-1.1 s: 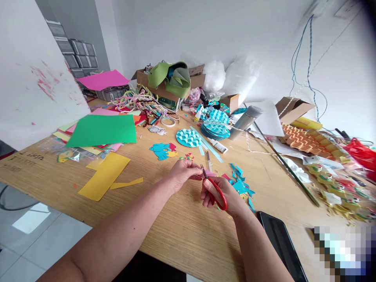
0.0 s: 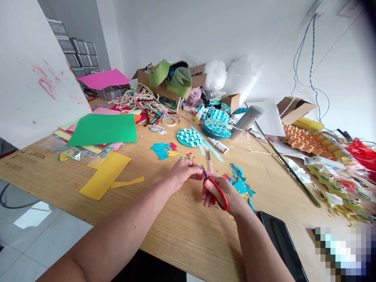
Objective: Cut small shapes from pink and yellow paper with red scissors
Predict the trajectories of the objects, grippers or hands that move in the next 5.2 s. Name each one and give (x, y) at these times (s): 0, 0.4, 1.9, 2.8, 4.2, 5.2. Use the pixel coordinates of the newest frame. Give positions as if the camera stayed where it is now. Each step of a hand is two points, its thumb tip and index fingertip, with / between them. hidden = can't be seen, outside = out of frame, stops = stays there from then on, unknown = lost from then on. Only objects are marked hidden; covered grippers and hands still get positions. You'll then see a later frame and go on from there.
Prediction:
red-handled scissors: (212, 186) (212, 186) (213, 186) (233, 176) (226, 177) (223, 180)
small pink paper piece: (210, 175) (210, 175) (209, 173) (212, 170) (205, 168) (201, 164)
left hand: (207, 171)/(204, 172) (206, 171)/(203, 172) (205, 171)/(204, 172) (190, 170)/(187, 171) (203, 168)/(197, 167) (203, 172)/(200, 172)
right hand: (204, 181)/(203, 193) (201, 183)/(205, 195) (200, 183)/(206, 194) (217, 169)/(225, 170) (210, 170)/(214, 173) (204, 175)/(211, 174)

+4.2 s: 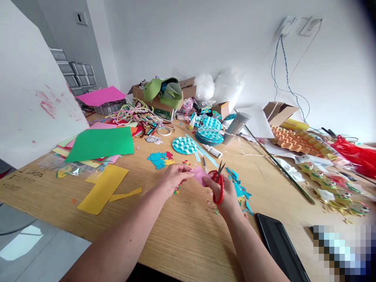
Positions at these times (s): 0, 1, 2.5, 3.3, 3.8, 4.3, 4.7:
red-handled scissors: (219, 182) (216, 185) (209, 185) (208, 190) stops
small pink paper piece: (199, 175) (196, 171) (189, 173) (190, 174) stops
right hand: (204, 176)/(208, 179) (199, 181)/(206, 180) (199, 181)/(194, 194) (196, 184)/(195, 197) (195, 188)/(200, 201) stops

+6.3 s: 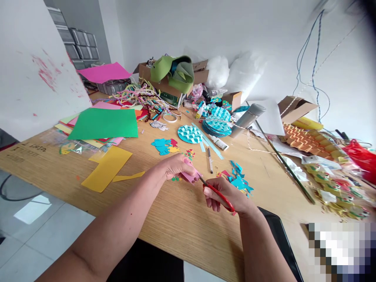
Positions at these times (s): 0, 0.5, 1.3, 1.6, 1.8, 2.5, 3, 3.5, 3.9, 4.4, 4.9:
red-handled scissors: (214, 191) (213, 190) (212, 185) (210, 180) stops
small pink paper piece: (189, 172) (189, 172) (190, 159) (191, 156) (193, 158) stops
left hand: (194, 175)/(190, 171) (194, 175)/(191, 171) (197, 163)/(197, 162) (200, 157)/(198, 156) (201, 159)/(203, 158) (204, 163)/(202, 161) (204, 164)/(203, 161) stops
right hand: (200, 195)/(209, 200) (198, 193)/(211, 198) (199, 188)/(207, 193) (198, 176)/(199, 188) (199, 174)/(199, 186) (199, 174)/(200, 187) (199, 174)/(200, 186) (198, 175)/(201, 185) stops

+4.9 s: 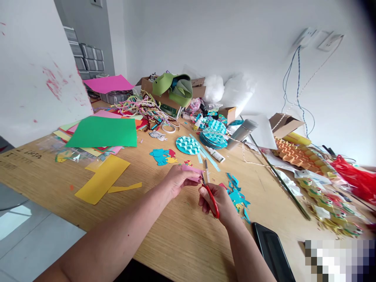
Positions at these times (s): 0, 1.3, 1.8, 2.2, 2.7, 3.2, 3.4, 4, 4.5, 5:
left hand: (203, 176)/(203, 173) (201, 176)/(202, 175) (201, 179)/(201, 178) (200, 174)/(200, 175) (201, 176)/(200, 176) (201, 177)/(202, 176) (201, 177)/(202, 176) (202, 178)/(201, 178) stops

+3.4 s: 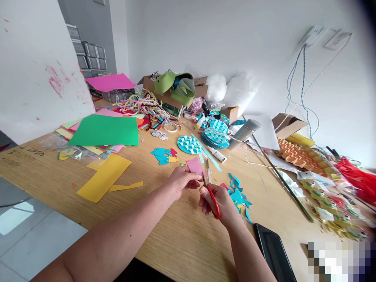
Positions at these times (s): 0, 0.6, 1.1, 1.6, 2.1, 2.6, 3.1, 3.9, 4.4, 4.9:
small pink paper piece: (194, 166) (196, 166) (197, 167) (198, 167) (200, 167) (200, 167) (200, 168) (205, 168) (206, 169) (207, 170)

